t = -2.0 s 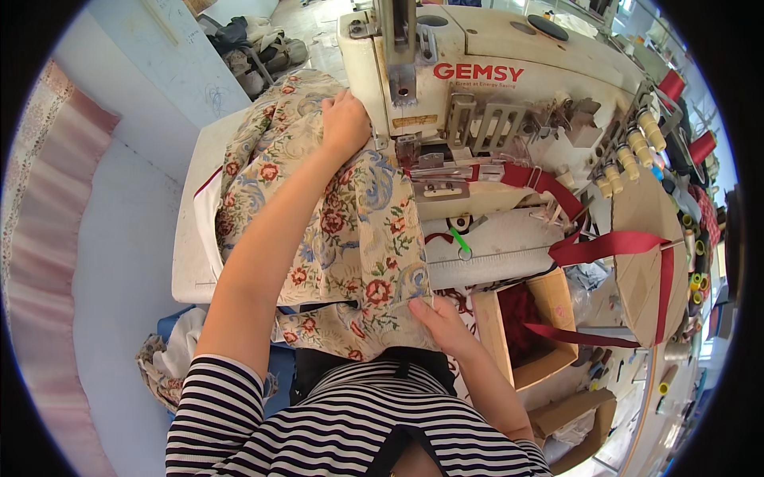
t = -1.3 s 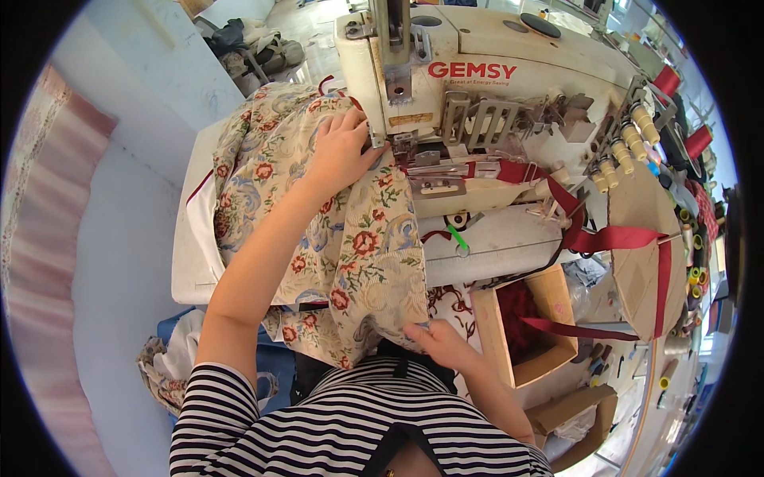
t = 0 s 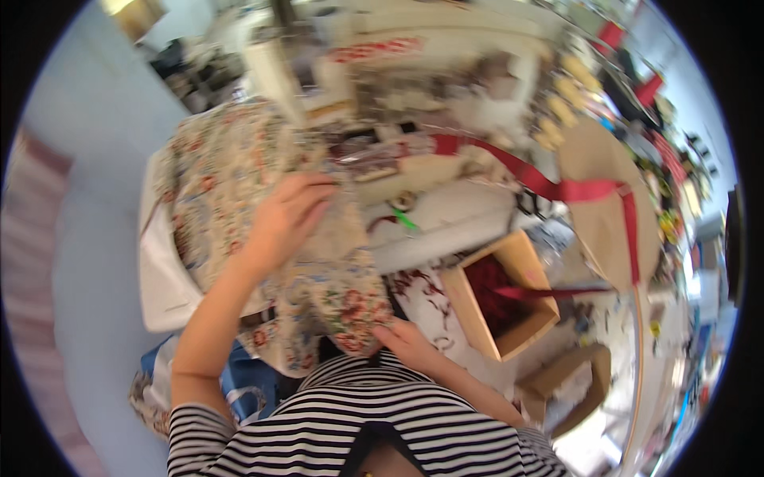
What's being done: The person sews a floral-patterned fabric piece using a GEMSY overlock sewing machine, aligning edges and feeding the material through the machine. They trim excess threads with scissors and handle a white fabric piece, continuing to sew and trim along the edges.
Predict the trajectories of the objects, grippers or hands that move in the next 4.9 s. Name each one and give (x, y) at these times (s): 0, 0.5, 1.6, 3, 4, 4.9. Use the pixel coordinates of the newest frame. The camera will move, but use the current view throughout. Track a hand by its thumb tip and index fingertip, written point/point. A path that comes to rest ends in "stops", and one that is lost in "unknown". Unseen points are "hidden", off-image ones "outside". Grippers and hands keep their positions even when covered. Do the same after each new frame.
floral fabric piece with red trim: (269, 227) (275, 214) (267, 225) (238, 197) (243, 203) (228, 197)
green-handled awl: (403, 219) (403, 219) (403, 219) (403, 219) hidden (384, 228)
left hand: (321, 205)/(330, 190) (317, 190)/(329, 171) (315, 169)/(325, 153) (327, 231)/(343, 196) (248, 279)/(238, 270) (321, 211)/(342, 188)
right hand: (372, 332)/(362, 325) (365, 317)/(356, 312) (374, 299)/(357, 301) (342, 207)/(331, 219) (422, 216)/(420, 209) (357, 216)/(354, 223)

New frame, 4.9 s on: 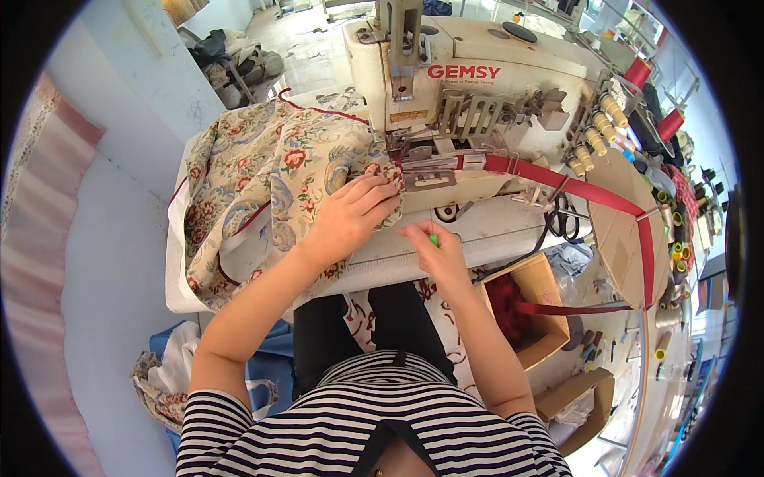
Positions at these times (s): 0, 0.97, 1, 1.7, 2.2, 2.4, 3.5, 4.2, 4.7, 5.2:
green-handled awl: (433, 240) (438, 237) (439, 237) (436, 244) (431, 237) (431, 243) (382, 265) (397, 251) (437, 228) (415, 197)
left hand: (375, 217)/(400, 198) (388, 209)/(402, 197) (388, 208)/(402, 196) (386, 203)/(395, 186) (385, 208)/(399, 190) (389, 205)/(401, 187) (391, 197)/(400, 178) (365, 255)/(388, 211) (357, 218)/(379, 209) (356, 215)/(386, 200)
right hand: (409, 226)/(403, 232) (438, 245)/(428, 231) (438, 246)/(428, 231) (431, 252)/(424, 233) (429, 247)/(420, 234) (419, 246)/(411, 241) (361, 255)/(374, 270) (375, 249)/(374, 271) (425, 236)/(426, 217) (417, 214)/(417, 190)

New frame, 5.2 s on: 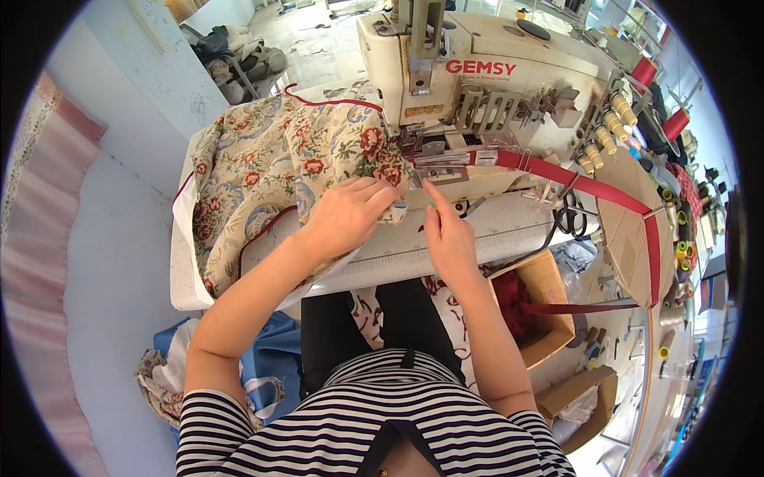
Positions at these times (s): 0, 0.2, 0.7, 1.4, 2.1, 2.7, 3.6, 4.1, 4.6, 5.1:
left hand: (368, 211)/(398, 195) (367, 212)/(399, 195) (371, 213)/(398, 198) (378, 209)/(403, 193) (380, 208)/(402, 194) (380, 209)/(401, 197) (382, 216)/(405, 199) (387, 214)/(409, 194) (389, 219)/(411, 196) (392, 219)/(412, 196)

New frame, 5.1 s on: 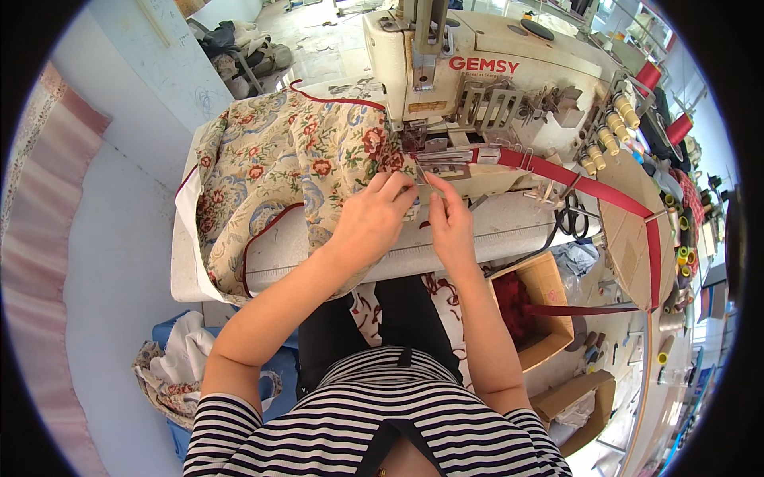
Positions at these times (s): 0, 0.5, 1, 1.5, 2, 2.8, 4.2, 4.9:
floral fabric piece with red trim: (296, 181) (296, 183) (293, 186) (295, 188) (284, 189) (285, 189) (309, 190) (319, 212)
green-handled awl: (430, 186) (441, 212) (439, 196) (446, 208) (457, 208) (446, 191) hidden (465, 225)
left hand: (394, 215)/(414, 192) (394, 216)/(416, 187) (394, 219)/(413, 188) (389, 222)/(400, 194) (405, 214)/(408, 201) (414, 217)/(414, 204) (362, 296)/(362, 261) (409, 249)/(403, 240)
right hand: (431, 197)/(429, 177) (429, 199)/(426, 179) (431, 189)/(432, 174) (437, 196)/(432, 177) (444, 207)/(444, 185) (434, 190)/(436, 175) (461, 213)/(469, 210) (408, 274)/(393, 262)

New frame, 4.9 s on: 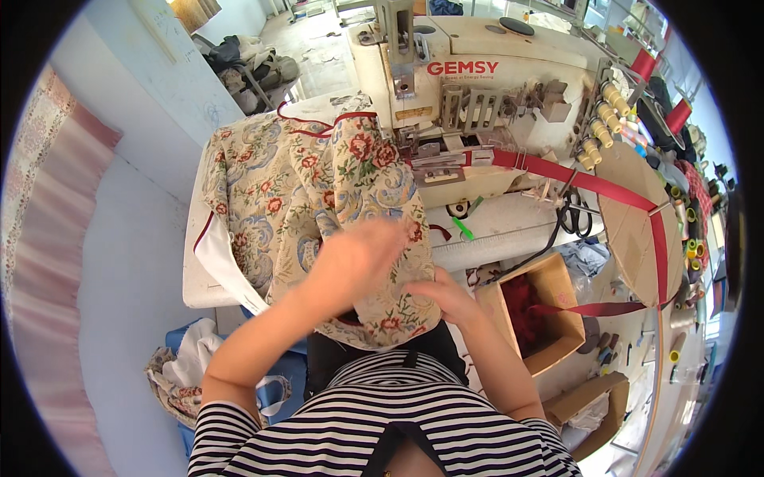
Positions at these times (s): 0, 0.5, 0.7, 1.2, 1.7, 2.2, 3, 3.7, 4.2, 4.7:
floral fabric piece with red trim: (316, 221) (322, 220) (319, 214) (316, 204) (313, 197) (303, 194) (305, 222) (307, 216) (300, 214) (301, 213)
left hand: (403, 253)/(397, 244) (389, 189)/(384, 166) (387, 178)/(380, 156) (377, 161)/(375, 144) (382, 175)/(384, 153) (324, 294)/(329, 279) (365, 206)/(366, 169) (393, 227)/(415, 204) (387, 208)/(411, 188) (390, 197)/(411, 182)
right hand: (407, 278)/(393, 267) (423, 295)/(403, 285) unknown

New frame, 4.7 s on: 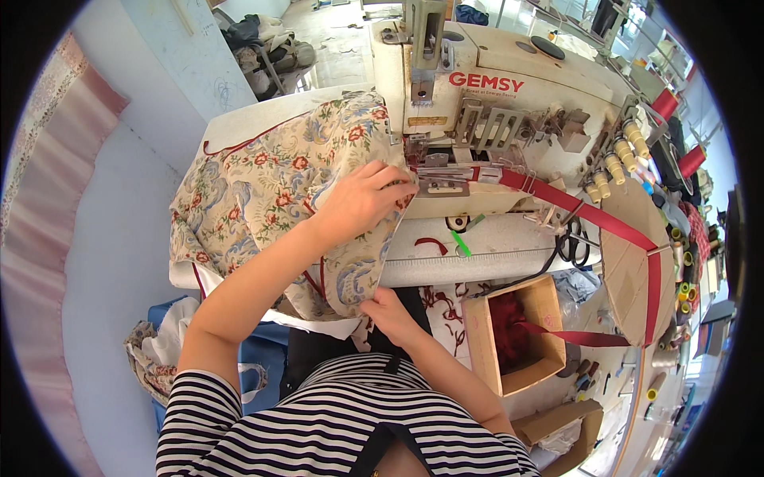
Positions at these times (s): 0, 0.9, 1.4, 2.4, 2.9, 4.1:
floral fabric piece with red trim: (298, 205) (305, 219) (315, 222) (328, 233) (323, 231) (317, 230)
left hand: (392, 202)/(416, 189) (388, 201)/(398, 196) (339, 232)/(329, 209) (395, 278)/(404, 263) (391, 219)/(396, 211) (310, 276)/(312, 265)
right hand: (361, 306)/(345, 296) (412, 277)/(395, 261) (430, 292)/(442, 291) (431, 278)/(417, 278) (427, 227)/(412, 231) (362, 300)/(371, 302)

